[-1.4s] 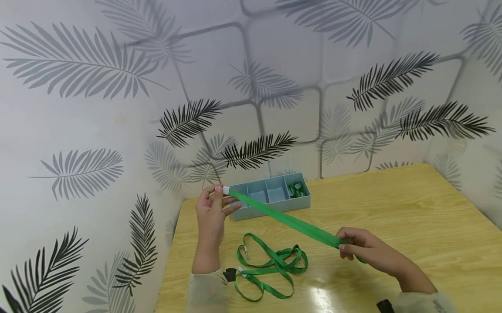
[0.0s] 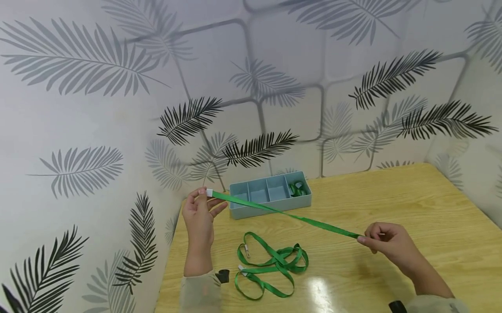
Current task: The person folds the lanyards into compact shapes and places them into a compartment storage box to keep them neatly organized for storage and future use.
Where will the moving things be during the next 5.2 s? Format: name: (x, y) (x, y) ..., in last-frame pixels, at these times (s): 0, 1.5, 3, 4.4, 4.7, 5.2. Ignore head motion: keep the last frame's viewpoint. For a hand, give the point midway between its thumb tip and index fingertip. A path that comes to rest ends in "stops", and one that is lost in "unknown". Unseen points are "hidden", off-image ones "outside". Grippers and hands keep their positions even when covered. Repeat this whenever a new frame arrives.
green lanyard with white clip: (284, 214) (283, 234) (298, 222) (311, 231) (312, 226) (308, 222)
left hand: (212, 185) (257, 185) (252, 197) (309, 240) (305, 231) (308, 219)
right hand: (361, 235) (308, 223) (302, 223) (301, 211) (303, 205) (297, 205)

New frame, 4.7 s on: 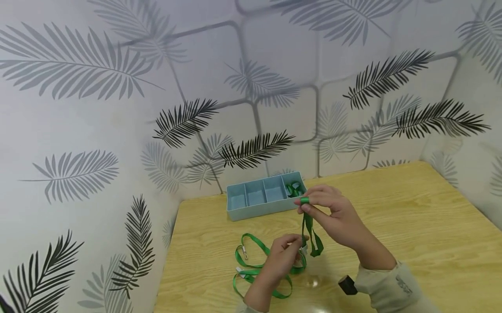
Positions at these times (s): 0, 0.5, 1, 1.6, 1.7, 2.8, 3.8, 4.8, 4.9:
green lanyard with white clip: (308, 226) (304, 223) (302, 223) (302, 219) (301, 220) (292, 229) (299, 231) stops
left hand: (302, 232) (304, 219) (306, 229) (303, 224) (301, 224) (284, 210) (300, 218) stops
right hand: (299, 206) (293, 206) (290, 205) (300, 201) (300, 203) (305, 239) (297, 229) stops

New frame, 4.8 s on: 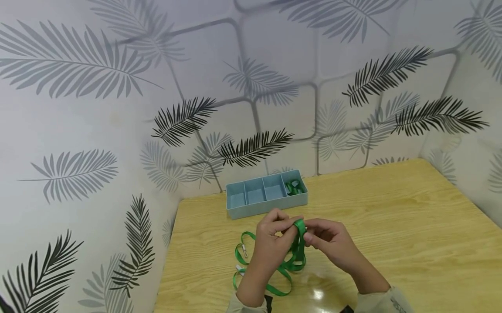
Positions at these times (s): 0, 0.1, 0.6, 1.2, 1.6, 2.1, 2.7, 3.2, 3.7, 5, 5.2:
green lanyard with white clip: (300, 233) (299, 232) (303, 236) (307, 241) (304, 245) (301, 234) (297, 236) (300, 235) (300, 230) (301, 233) (300, 234)
left hand: (300, 216) (300, 217) (301, 218) (307, 229) (304, 234) (302, 231) (297, 233) (294, 238) (298, 232) (295, 226) (296, 232)
right hand: (300, 225) (298, 227) (296, 232) (297, 235) (300, 231) (297, 225) stops

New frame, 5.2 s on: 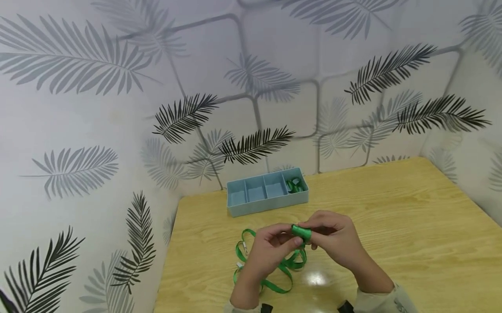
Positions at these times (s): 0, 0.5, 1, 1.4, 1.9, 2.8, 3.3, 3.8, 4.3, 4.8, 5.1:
left hand: (298, 229) (299, 234) (299, 235) (298, 232) (300, 233) (301, 233) (301, 233) (291, 228) (253, 198) (243, 190) (243, 191)

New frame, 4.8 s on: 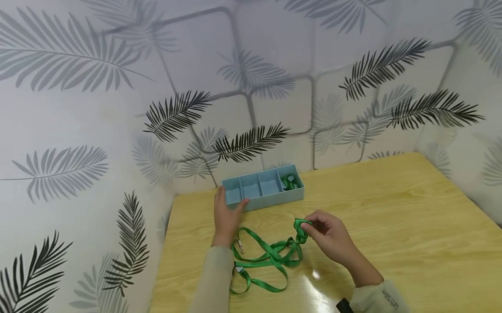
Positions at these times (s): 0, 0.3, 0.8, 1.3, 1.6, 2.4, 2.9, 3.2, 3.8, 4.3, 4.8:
green lanyard with white clip: (301, 230) (300, 228) (300, 214) (296, 199) (291, 186) (268, 182) (269, 186) stops
green lanyard with white clip: (273, 252) (273, 252) (273, 252) (273, 252) (273, 252) (273, 252) (273, 252) (273, 252) (273, 252) (240, 235) (242, 239)
right hand: (300, 221) (298, 221) (299, 205) (294, 194) (288, 185) (270, 175) (273, 181) (273, 190) (248, 235) (242, 241) (243, 240)

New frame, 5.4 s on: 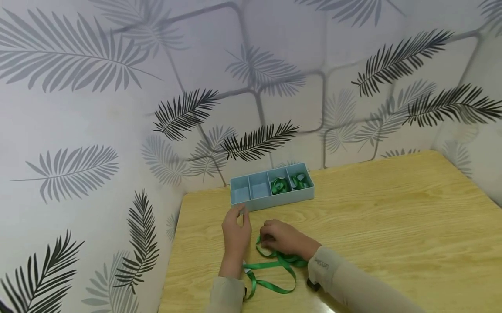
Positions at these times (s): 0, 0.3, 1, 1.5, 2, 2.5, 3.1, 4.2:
green lanyard with white clip: (278, 254) (284, 253) (288, 250) (291, 245) (298, 240) (300, 237) (288, 214) (286, 223)
left hand: (249, 204) (264, 221) (271, 221) (263, 214) (251, 205) (243, 200) (224, 198) (229, 198)
right hand: (263, 236) (265, 227) (270, 219) (272, 219) (277, 214) (286, 220) (293, 211) (288, 217)

